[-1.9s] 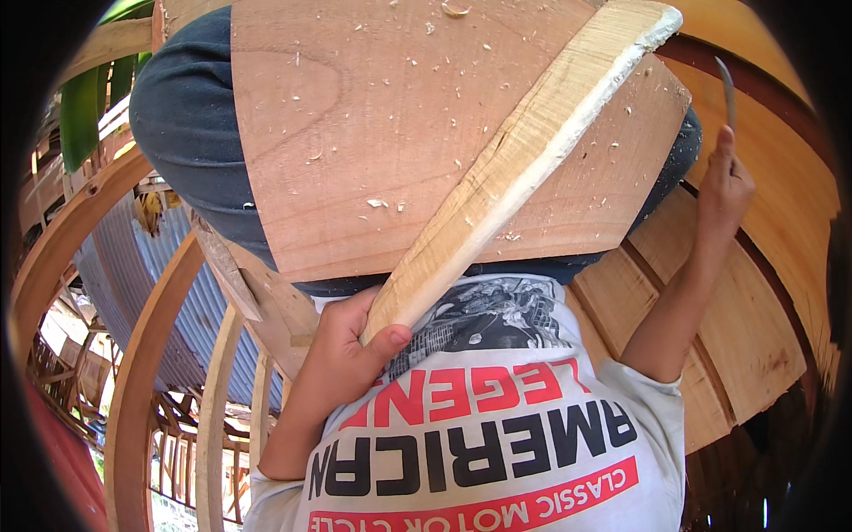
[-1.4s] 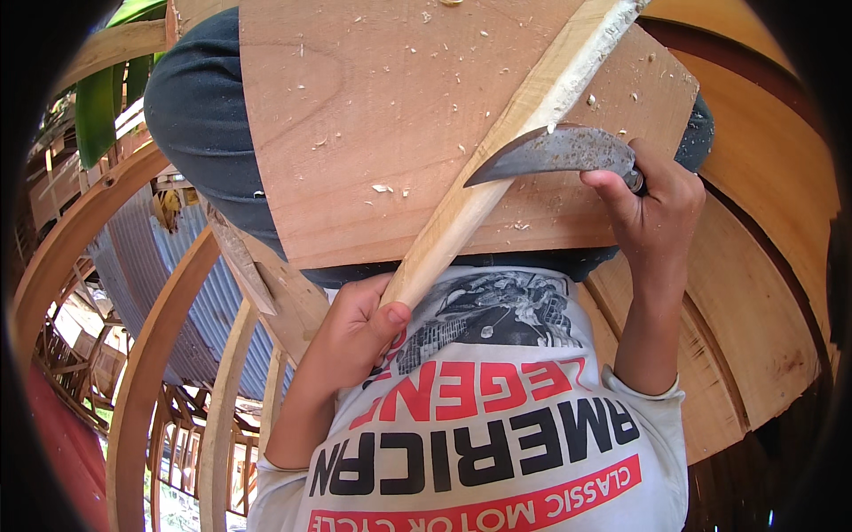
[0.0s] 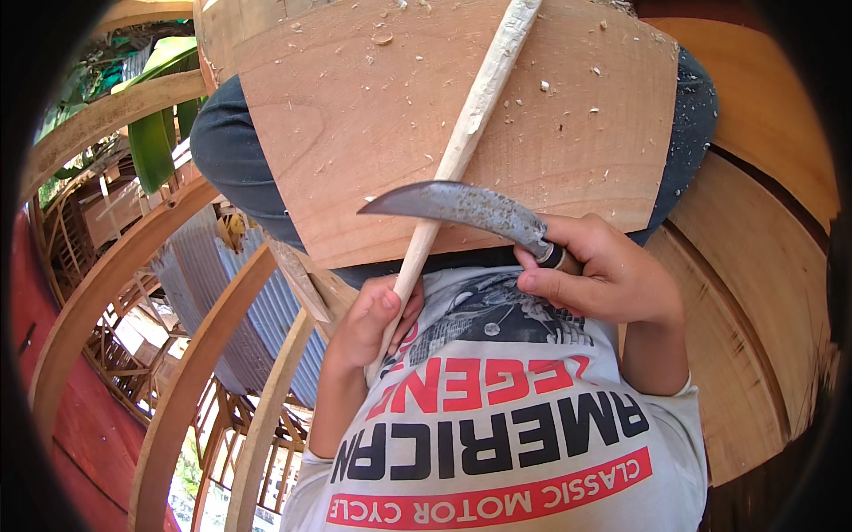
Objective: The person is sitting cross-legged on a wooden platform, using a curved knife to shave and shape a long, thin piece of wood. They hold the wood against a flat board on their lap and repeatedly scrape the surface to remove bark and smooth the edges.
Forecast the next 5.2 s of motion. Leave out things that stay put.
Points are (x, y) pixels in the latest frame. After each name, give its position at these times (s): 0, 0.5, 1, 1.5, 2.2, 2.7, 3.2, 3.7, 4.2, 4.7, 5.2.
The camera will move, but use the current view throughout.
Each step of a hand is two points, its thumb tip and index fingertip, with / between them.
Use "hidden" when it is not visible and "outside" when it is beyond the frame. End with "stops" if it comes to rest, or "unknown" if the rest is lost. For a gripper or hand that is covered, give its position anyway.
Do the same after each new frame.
long pale wooden slat: (466, 133) (463, 138) (470, 137) (468, 138) (470, 137) (470, 135) (484, 138) stops
curved knife: (473, 206) (484, 145) (499, 147) (496, 149) (521, 113) (523, 98) (524, 146) (519, 174) (682, 44) (531, 157) (693, 44)
left hand: (387, 292)/(408, 317) (388, 292)/(411, 321) (393, 290)/(413, 317) (406, 302)/(413, 317) (411, 308)/(411, 319) (430, 310)/(407, 288) (431, 305)/(400, 285) stops
right hand: (526, 280)/(537, 275) (521, 221)/(531, 207) (531, 244)/(533, 241) (541, 240)/(539, 240) (553, 209)/(562, 207) (564, 156)/(575, 160) (560, 179)/(594, 183) (538, 196)/(601, 203) (677, 75)/(697, 108) (545, 172)/(616, 181) (706, 82)/(720, 116)

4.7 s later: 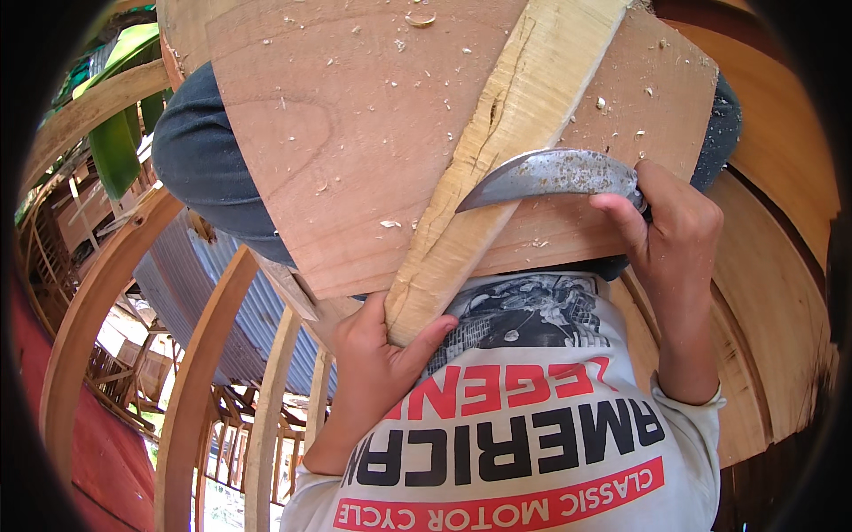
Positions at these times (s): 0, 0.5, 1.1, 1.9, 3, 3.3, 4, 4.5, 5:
long pale wooden slat: (509, 140) (512, 141) (534, 143) (505, 148) (513, 148) (530, 147) (527, 147) (509, 147) (523, 142)
curved knife: (566, 173) (735, 75) (655, 83) (682, 46) (583, 148) (655, 79) (615, 116) (570, 154) (753, 86)
left hand: (452, 317)/(414, 294) (449, 323)/(410, 294) (471, 315)/(428, 287) (448, 318)/(409, 296) (457, 315)/(416, 296) (475, 313)/(431, 291) (468, 317)/(433, 292) (458, 318)/(432, 295) (456, 317)/(427, 295)
right hand: (583, 194)/(649, 208) (744, 120)/(744, 145) (665, 129)/(691, 154) (681, 85)/(694, 102) (595, 181)/(657, 191) (657, 121)/(690, 153) (647, 130)/(682, 138) (596, 184)/(659, 189) (735, 119)/(740, 158)

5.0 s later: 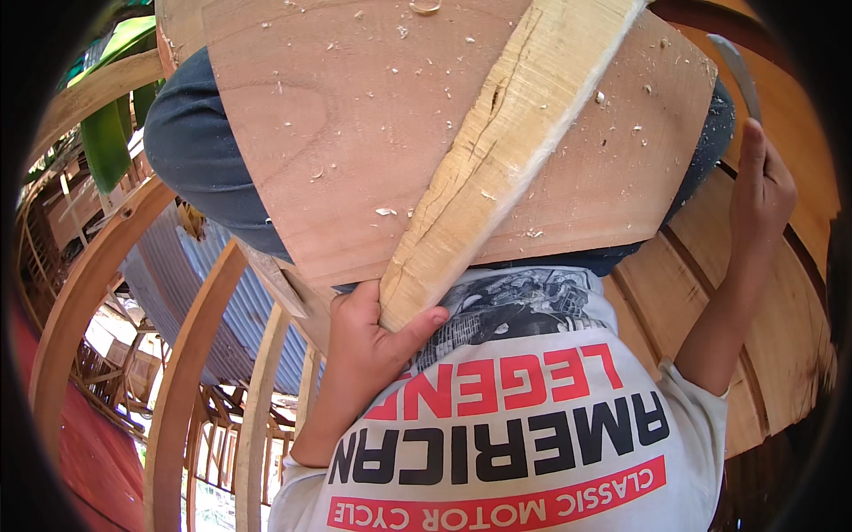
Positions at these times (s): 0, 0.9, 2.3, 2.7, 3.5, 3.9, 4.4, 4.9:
long pale wooden slat: (507, 136) (522, 149) (500, 150) (511, 143) (508, 131) (501, 123) (479, 125) (467, 126)
curved knife: (741, 80) (571, 152) (569, 131) hidden (617, 73) (571, 96) (626, 36) (525, 120)
left hand: (439, 311)/(411, 290) (447, 301)/(411, 289) (439, 302)/(406, 290) (434, 300)/(397, 287) (435, 292)/(407, 282) (445, 286)/(409, 277) (436, 281)/(405, 276) (429, 279)/(406, 289)
right hand: (723, 112)/(729, 152) (594, 178)/(651, 191) (588, 163)/(645, 173) (736, 48)/(750, 108) (620, 98)/(671, 125) (576, 138)/(633, 150) (631, 94)/(656, 119) (588, 127)/(625, 136)

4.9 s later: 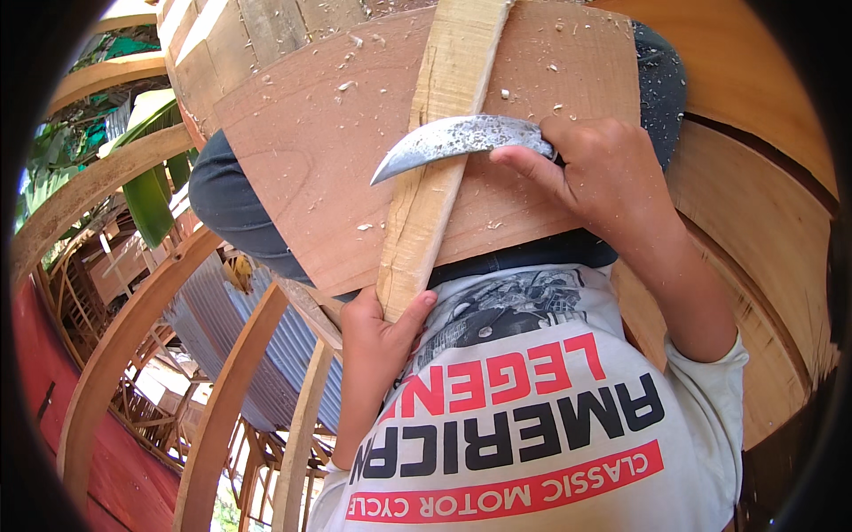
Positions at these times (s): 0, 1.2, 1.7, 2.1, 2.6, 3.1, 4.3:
long pale wooden slat: (437, 153) (419, 158) (414, 156) (414, 149) (431, 147) (443, 151) (451, 28)
curved knife: (469, 134) (505, 14) (511, 15) (442, 146) (454, 117) (490, 84) (578, 123)
left hand: (428, 289)/(413, 302) (414, 305)/(405, 313) (412, 305)/(403, 315) (411, 300)/(402, 310) (409, 303)/(404, 313) (417, 305)/(409, 314) (475, 328)/(474, 257)
right hand: (514, 121)/(569, 119) (526, 64)/(567, 68) (511, 86)/(554, 80) (497, 122)/(548, 103) (509, 102)/(559, 100) (561, 71)/(594, 69) (562, 137)/(578, 150)

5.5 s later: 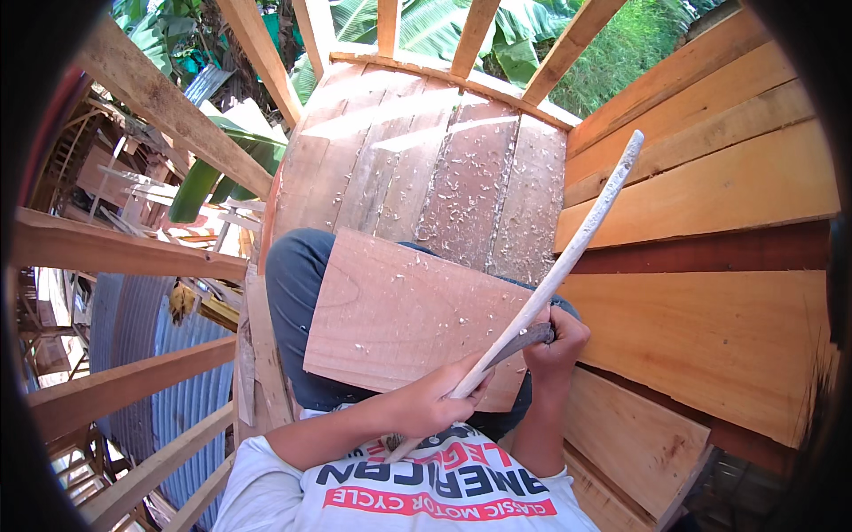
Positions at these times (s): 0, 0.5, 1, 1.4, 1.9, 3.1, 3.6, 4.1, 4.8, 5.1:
long pale wooden slat: (546, 290) (535, 276) (568, 306) (483, 253) (535, 273) (552, 286) (508, 274) (535, 301) (512, 310) (543, 308)
curved knife: (524, 339) (512, 333) (632, 307) (504, 364) (563, 340) (526, 361) (514, 370) (505, 371) (527, 352) (562, 343)
left hand: (470, 407)/(488, 387) (463, 401)/(479, 382) (467, 423)/(473, 402) (434, 403)/(459, 365) (476, 388)/(478, 340) (473, 407)/(473, 359) (446, 404)/(462, 368) (442, 433)/(468, 397) (464, 417)/(456, 362) (446, 429)/(446, 381)
right hand: (537, 303)/(541, 330) (518, 311)/(521, 333) (611, 290)/(603, 318) (485, 352)/(485, 364) (513, 343)/(500, 361) (513, 367)/(551, 353) (513, 374)/(518, 374) (522, 367)/(546, 365) (466, 363)/(474, 338) (486, 349)/(493, 332)

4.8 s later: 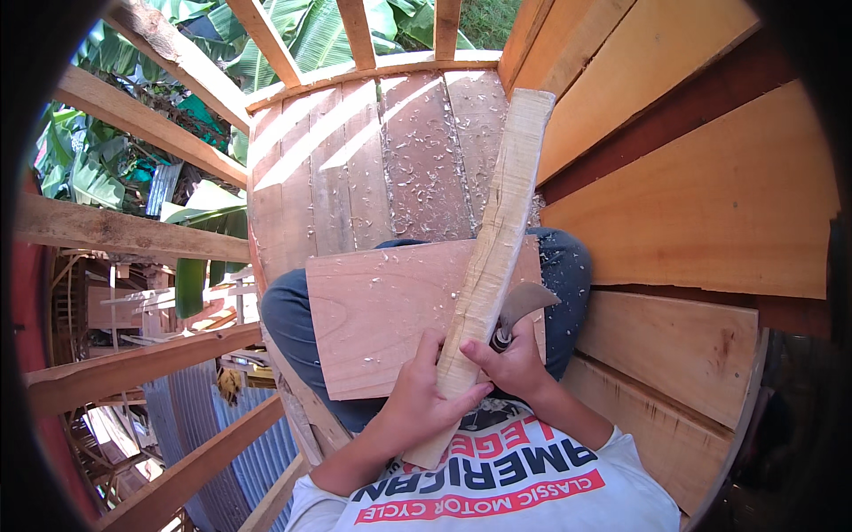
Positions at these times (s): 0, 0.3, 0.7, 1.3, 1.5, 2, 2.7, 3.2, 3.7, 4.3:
long pale wooden slat: (490, 266) (523, 251) (461, 234) (492, 228) (555, 252) (466, 220) (485, 244) (474, 218) (456, 220) (423, 248)
curved knife: (522, 302) (554, 279) (512, 327) (503, 343) (597, 252) (476, 342) (562, 272) (486, 334) (479, 330) (491, 306)
left hand: (486, 389)/(458, 339) (475, 407)/(462, 359) (466, 387)/(448, 348) (478, 408)/(465, 365) (484, 437)/(477, 393) (466, 391)/(444, 349) (467, 408)/(445, 371) (472, 397)/(442, 364) (463, 403)/(435, 365) (412, 415)/(416, 364)
right hand: (462, 337)/(465, 309) (476, 316)/(482, 296) (478, 329)/(493, 338) (518, 286)/(535, 306) (574, 238)/(584, 261) (494, 305)/(510, 322) (561, 258)/(571, 277) (513, 291)/(526, 307) (510, 287)/(523, 299) (472, 305)/(481, 316)

